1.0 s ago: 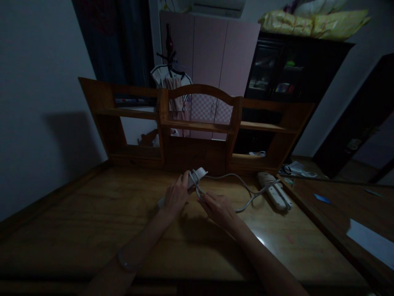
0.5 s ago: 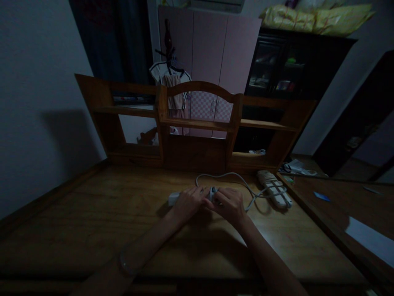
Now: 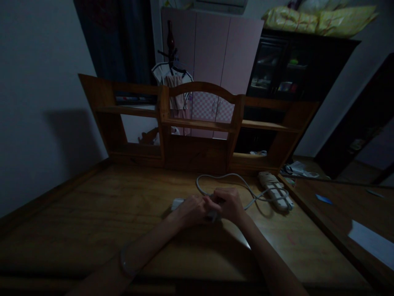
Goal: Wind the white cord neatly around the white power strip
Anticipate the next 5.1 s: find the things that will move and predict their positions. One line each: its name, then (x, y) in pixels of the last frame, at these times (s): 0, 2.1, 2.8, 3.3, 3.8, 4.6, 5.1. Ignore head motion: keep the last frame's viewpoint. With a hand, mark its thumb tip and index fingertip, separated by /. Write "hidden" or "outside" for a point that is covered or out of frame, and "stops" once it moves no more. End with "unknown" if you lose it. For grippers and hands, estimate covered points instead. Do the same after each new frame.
white power strip: (197, 207) (200, 197) (199, 194) (198, 197) (199, 196) (203, 201) (207, 206)
white cord with plug: (231, 175) (242, 177) (250, 187) (248, 190) (249, 190) (226, 190) (247, 190)
left hand: (211, 220)/(211, 208) (209, 206)/(204, 184) (205, 201)/(205, 189) (208, 207)/(205, 192) (206, 207)/(204, 191) (208, 213)/(208, 195) (207, 213)/(210, 197)
right hand: (207, 200)/(214, 206) (242, 191)/(240, 173) (207, 205)/(208, 181) (206, 208)/(207, 189) (206, 206)/(208, 189) (228, 184)/(227, 182) (216, 188)/(217, 190)

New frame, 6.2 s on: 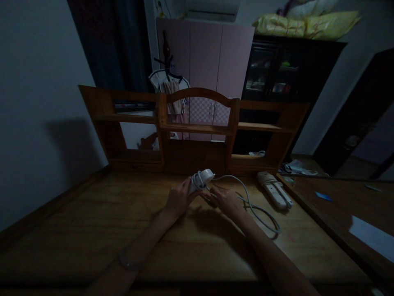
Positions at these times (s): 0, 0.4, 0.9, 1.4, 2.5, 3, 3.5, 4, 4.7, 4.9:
white power strip: (195, 184) (196, 183) (202, 187) (203, 187) (202, 185) (191, 176) (193, 180) (194, 182) (199, 185) (189, 176)
white cord with plug: (246, 197) (247, 199) (250, 203) (250, 203) (249, 202) (238, 184) (236, 182) (236, 183) (233, 178) (234, 179)
left hand: (201, 192)/(193, 179) (203, 190)/(195, 178) (209, 197)/(197, 171) (205, 197)/(200, 172) (199, 194)/(199, 172) (194, 186)/(185, 165) (190, 190)/(191, 169) (192, 193)/(194, 171) (194, 194)/(199, 174) (186, 188)/(188, 169)
right hand: (208, 196)/(212, 194) (208, 193)/(209, 189) (216, 188)/(214, 183) (216, 188)/(214, 184) (215, 189)/(214, 187) (216, 188)/(219, 190) (211, 194)/(208, 190) (211, 194)/(208, 188) (219, 186)/(221, 185) (216, 190)/(213, 188)

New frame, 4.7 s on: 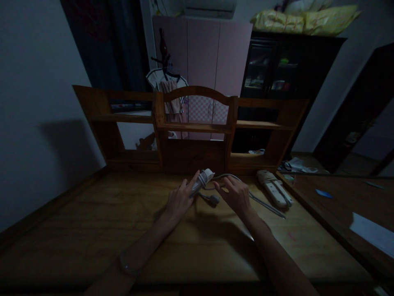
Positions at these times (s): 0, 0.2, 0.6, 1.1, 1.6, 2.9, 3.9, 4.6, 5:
white power strip: (197, 185) (187, 176) (187, 178) (197, 191) (207, 197) (170, 173) (175, 176) (199, 186) (198, 186)
white cord with plug: (232, 177) (233, 178) (227, 173) (230, 171) (226, 171) (208, 180) (214, 188) (236, 180) (236, 181)
left hand: (193, 194)/(197, 173) (184, 188)/(186, 168) (182, 188)/(185, 169) (195, 192)/(212, 182) (200, 196)/(208, 192) (180, 174)/(162, 164) (183, 177)/(167, 167) (207, 195)/(201, 177) (207, 195)/(201, 176)
right hand: (217, 185)/(219, 185) (214, 190)/(211, 188) (222, 183)/(225, 184) (219, 186)/(219, 184) (222, 186)/(224, 184) (233, 176)/(234, 173) (237, 187)/(234, 180) (209, 187)/(215, 172) (209, 187)/(213, 173)

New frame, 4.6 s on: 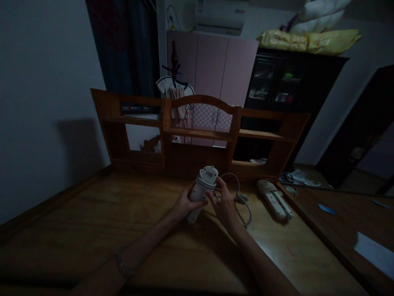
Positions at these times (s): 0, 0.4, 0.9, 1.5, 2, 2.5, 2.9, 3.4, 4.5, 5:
white power strip: (199, 191) (199, 191) (198, 192) (190, 183) (189, 179) (190, 188) (201, 199) (201, 203) (212, 217) (201, 187)
white cord with plug: (236, 187) (236, 188) (235, 183) (225, 179) (219, 181) (228, 177) (220, 180) (216, 181) (217, 181) (213, 187)
left hand: (207, 201)/(202, 182) (207, 201)/(202, 181) (201, 196)/(200, 186) (198, 189)/(190, 173) (195, 190)/(185, 171) (183, 193)/(198, 178) (202, 203)/(215, 197) (204, 206)/(213, 200) (205, 215)/(221, 215) (198, 195)/(194, 178)
right hand: (209, 192)/(216, 178) (210, 192)/(214, 179) (213, 190)/(210, 192) (216, 190)/(216, 192) (210, 195)/(211, 197) (206, 203)/(209, 203) (215, 197)/(224, 203) (211, 196)/(220, 205) (212, 196)/(221, 206) unknown

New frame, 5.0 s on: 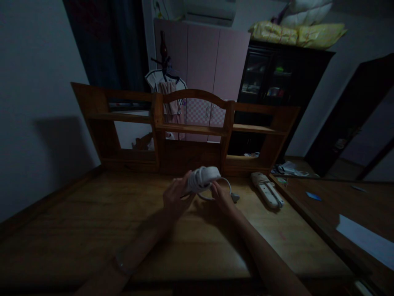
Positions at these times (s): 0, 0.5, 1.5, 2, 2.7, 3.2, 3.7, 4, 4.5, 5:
white power strip: (196, 182) (174, 170) (198, 191) (211, 209) (211, 205) (196, 183) (176, 171) (175, 172) (179, 174) (181, 174)
white cord with plug: (208, 181) (204, 187) (217, 191) (214, 190) (214, 191) (207, 191) (206, 180) stops
left hand: (194, 190)/(190, 174) (181, 177)/(166, 164) (193, 193)/(206, 184) (204, 207)/(218, 201) (200, 205)/(214, 199) (195, 191)/(191, 175) (185, 178)/(170, 166) (184, 178)/(169, 167) (186, 180)/(172, 167) (188, 182)/(175, 168)

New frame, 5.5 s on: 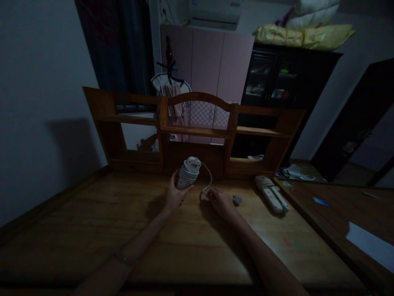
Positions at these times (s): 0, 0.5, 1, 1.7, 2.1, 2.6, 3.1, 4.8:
white cord with plug: (209, 185) (208, 187) (203, 188) (207, 187) (207, 188) (210, 189) (215, 194) (227, 188)
left hand: (193, 185)/(181, 170) (192, 184)/(180, 170) (189, 182)/(176, 169) (189, 183)/(177, 170) (189, 183)/(177, 170) (189, 183)/(179, 171) (190, 184)/(186, 178) (190, 184)/(185, 178)
right hand: (209, 195)/(208, 197) (209, 196)/(208, 197) (209, 192)/(208, 193) (219, 187)/(219, 188) (216, 189)/(218, 189) (215, 191)/(223, 181) (222, 182)/(223, 180) (244, 184)/(246, 178)

